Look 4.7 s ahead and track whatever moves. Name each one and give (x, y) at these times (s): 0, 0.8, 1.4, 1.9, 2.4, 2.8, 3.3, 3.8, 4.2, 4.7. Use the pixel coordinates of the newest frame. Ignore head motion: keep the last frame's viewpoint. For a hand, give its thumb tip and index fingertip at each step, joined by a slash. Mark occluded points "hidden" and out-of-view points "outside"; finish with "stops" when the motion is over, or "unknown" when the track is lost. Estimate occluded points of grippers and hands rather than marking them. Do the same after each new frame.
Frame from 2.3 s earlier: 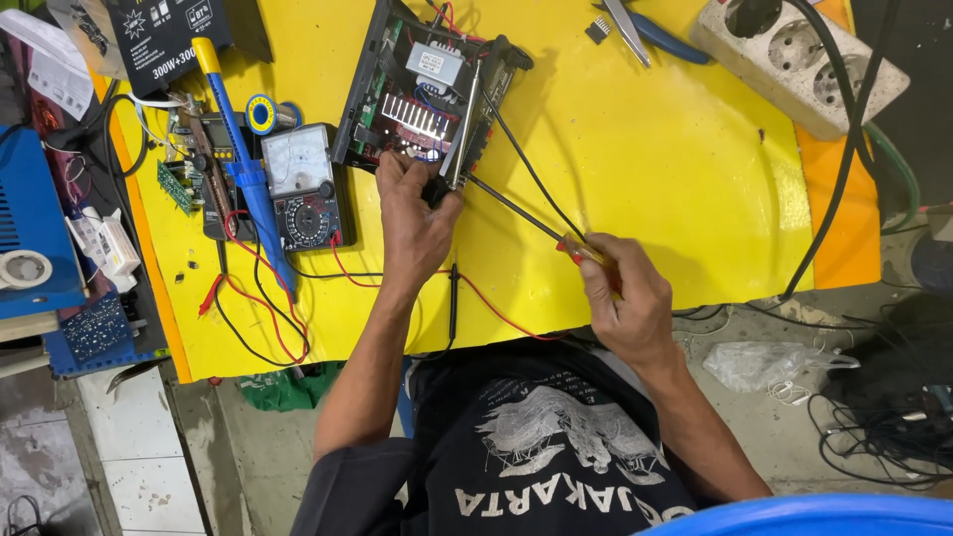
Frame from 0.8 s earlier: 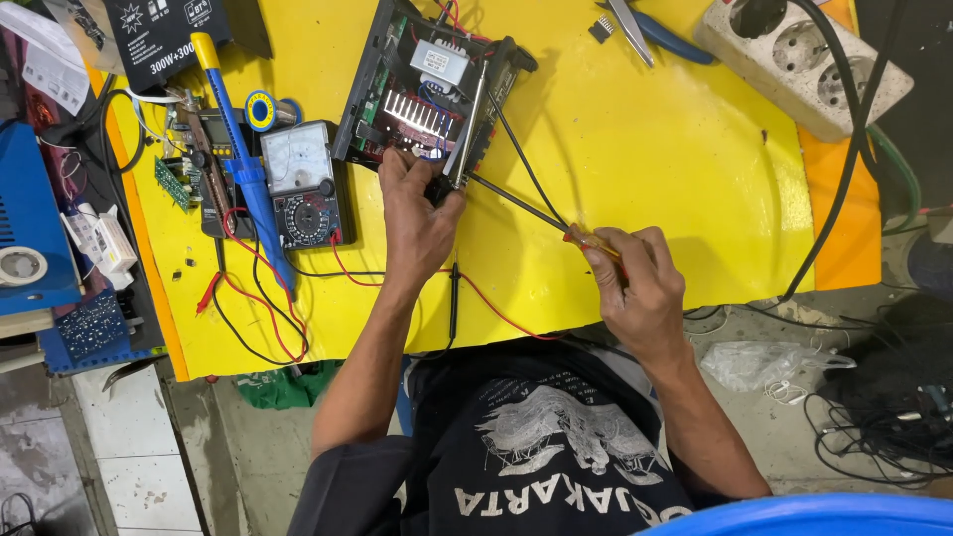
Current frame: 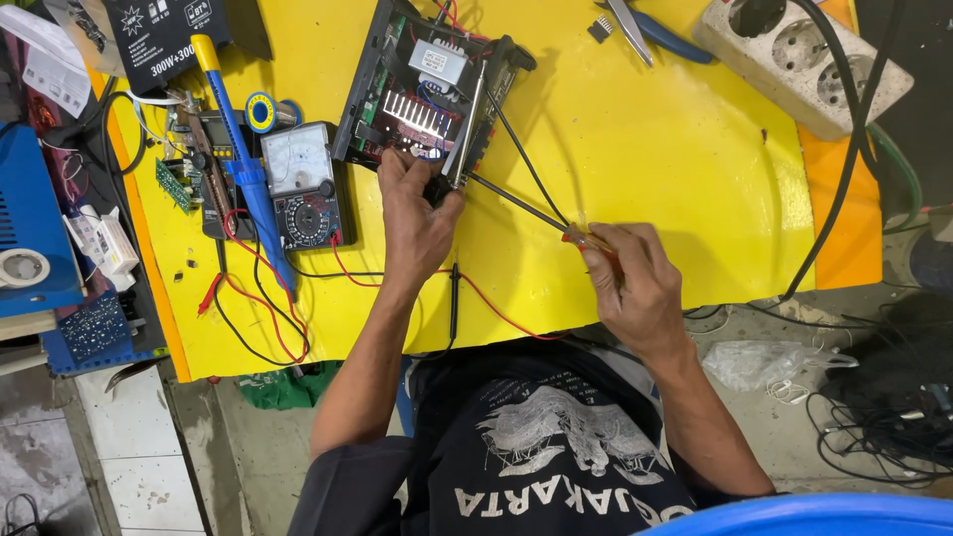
red-handled screwdriver: (569, 234) (569, 225) (563, 234) (562, 228) (651, 205) (657, 186) (655, 176) (618, 154) (585, 115) (578, 114)
left hand: (447, 193)/(445, 175) (448, 195)/(446, 176) (449, 196)/(446, 175) (447, 196)/(445, 175) (419, 195)/(417, 167) (401, 172)/(388, 152) (431, 125)/(426, 105) outside outside outside
right hand: (587, 250)/(593, 230) (593, 247)/(604, 224) (577, 253)/(584, 237) (575, 244)/(585, 233) (673, 217)/(676, 211) (667, 219)/(679, 199) (659, 209)/(679, 190) (626, 181)/(644, 161) (591, 142)/(608, 123) (586, 136)/(601, 117)

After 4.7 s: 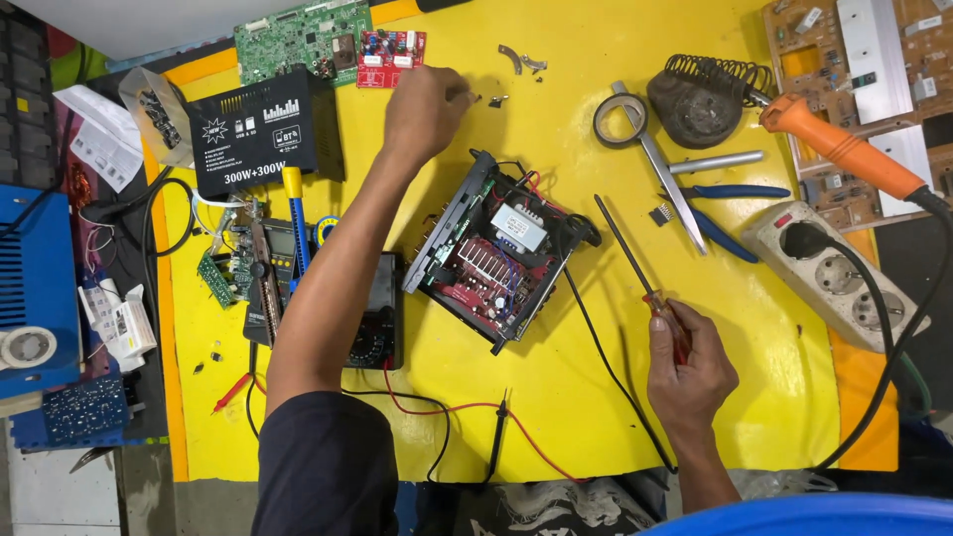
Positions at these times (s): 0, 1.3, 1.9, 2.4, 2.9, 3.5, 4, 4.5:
red-handled screwdriver: (652, 298) (633, 452) (624, 460) (621, 439) (622, 431) (619, 421) stops
small metal screw: (478, 98) (521, 375) (540, 377) (538, 353) (531, 347) hidden hidden hidden
left hand: (469, 93)/(470, 93) (519, 377)/(533, 375) (536, 371)/(546, 383) (539, 359)/(545, 346) (533, 355)/(538, 343) (517, 372)/(493, 344) (514, 355)/(513, 353) (513, 355)/(512, 351)
right hand: (660, 321)/(674, 305) (650, 478)/(652, 452) (634, 484)/(650, 465) (629, 461)/(639, 441) (633, 454)/(642, 432) (638, 452)/(655, 429) (664, 448)/(656, 418) (661, 446)/(649, 420)

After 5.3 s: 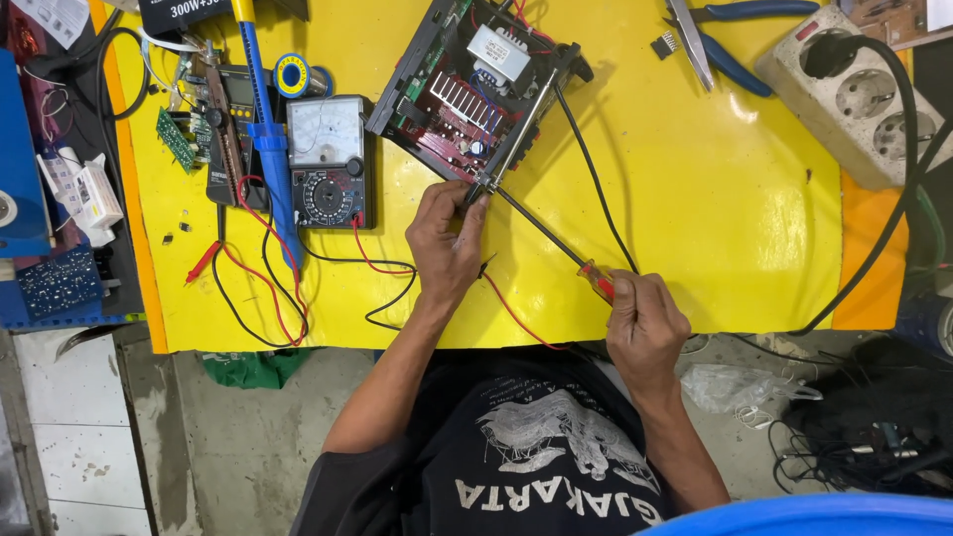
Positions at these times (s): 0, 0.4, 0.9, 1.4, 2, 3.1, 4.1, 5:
right hand: (621, 282)/(615, 274) (608, 282)/(625, 263) (624, 284)/(613, 269) (624, 281)/(617, 270) (615, 279)/(608, 276) (599, 286)/(612, 265) (608, 285)/(613, 274) (578, 289)/(602, 267)

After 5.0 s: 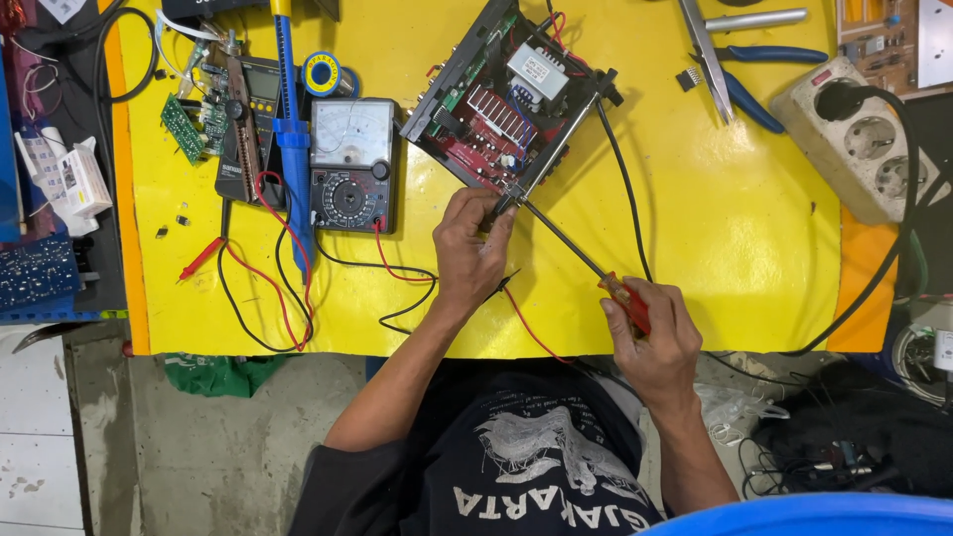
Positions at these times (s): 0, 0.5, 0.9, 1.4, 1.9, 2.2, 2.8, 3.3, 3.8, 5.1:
red-handled screwdriver: (606, 278) (611, 291) (701, 194) (584, 179) stops
open black amplifier chassis: (511, 104) (510, 105) (503, 105) (488, 101) (474, 97) (485, 96) (501, 118) (496, 120) (496, 114) (507, 119)
left hand: (510, 208)/(508, 209) (510, 210)/(507, 209) (460, 185)/(452, 162) (437, 167)/(439, 152) (406, 136)/(383, 92) (434, 123)/(411, 76) (443, 165)/(424, 122) (522, 175)/(507, 146) (515, 141)/(506, 146) (466, 155)/(464, 146)
right hand: (606, 303)/(631, 282) (613, 304)/(628, 288) (711, 214)/(729, 195) (490, 157)/(493, 148) (514, 120)/(508, 108) (518, 137)/(516, 131) (547, 154)/(554, 133) (543, 166)/(542, 151) (547, 148)/(549, 139) (555, 147)/(562, 141)

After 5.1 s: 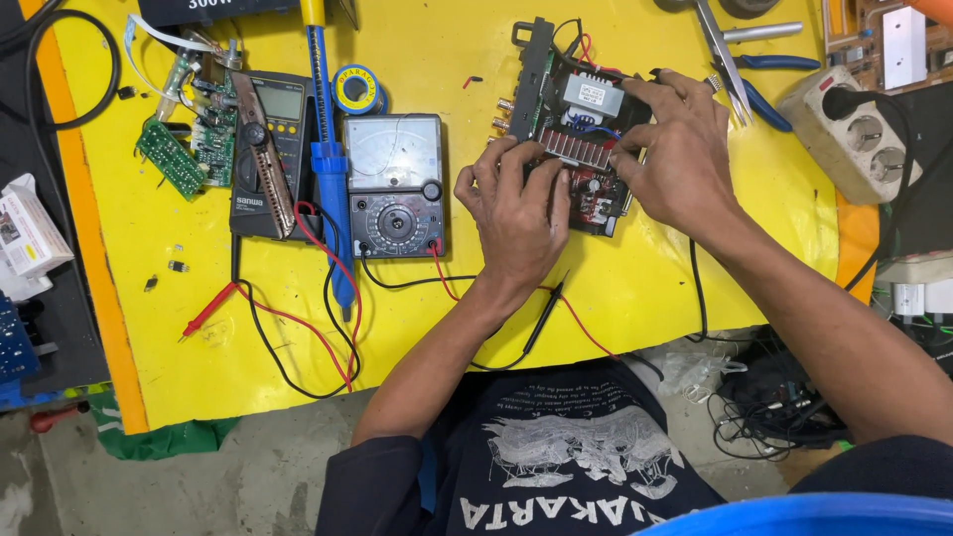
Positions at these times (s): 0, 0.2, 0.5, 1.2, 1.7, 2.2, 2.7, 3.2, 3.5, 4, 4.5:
open black amplifier chassis: (581, 134) (580, 134) (582, 134) (586, 135) (590, 134) (599, 136) (605, 135) (592, 139) (589, 136) stops
left hand: (559, 174)/(556, 165) (560, 174)/(558, 165) (563, 173)/(559, 165) (535, 168)/(539, 158) (481, 212)/(484, 198) (500, 215)/(504, 198) (556, 188)/(557, 175) (506, 174)/(504, 150) stops
right hand: (615, 158)/(619, 151) (614, 160)/(619, 151) (610, 159)/(618, 148) (617, 169)/(621, 160) (612, 171)/(612, 154) (547, 206)/(550, 203) (574, 201)/(572, 178) (545, 147)/(540, 137) (536, 144)/(533, 132) (532, 145)/(533, 137) (528, 143)/(533, 144)

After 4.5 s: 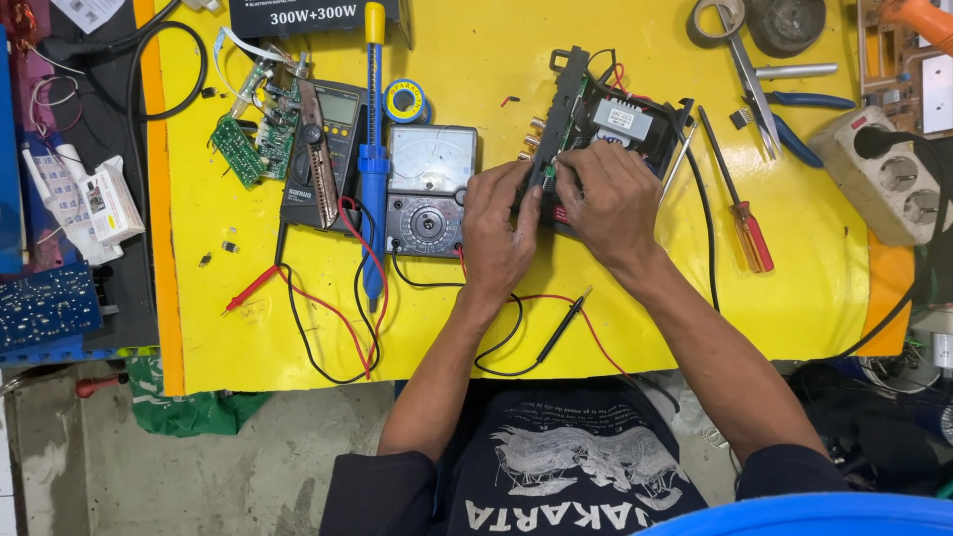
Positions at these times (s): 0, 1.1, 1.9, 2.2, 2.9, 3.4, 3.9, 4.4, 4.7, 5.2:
open black amplifier chassis: (610, 153) (609, 153) (606, 155) (604, 157) (605, 150) (592, 134) (584, 137) stops
left hand: (535, 188)/(532, 161) (535, 190)/(531, 161) (562, 206)/(531, 156) (544, 215)/(528, 169) (590, 250)/(563, 204) (522, 168)/(515, 119) (586, 320)/(597, 297) (626, 392)/(637, 366) (654, 422)/(658, 392) (647, 487)/(653, 424)
right hand: (557, 157)/(562, 159) (563, 164)/(564, 158) (587, 186)/(596, 160) (633, 264)/(655, 244) (698, 228)/(704, 197) (654, 308)/(647, 291) (644, 382)/(645, 373) (646, 404)/(644, 403) (649, 394)/(656, 390) (708, 483)/(693, 468)

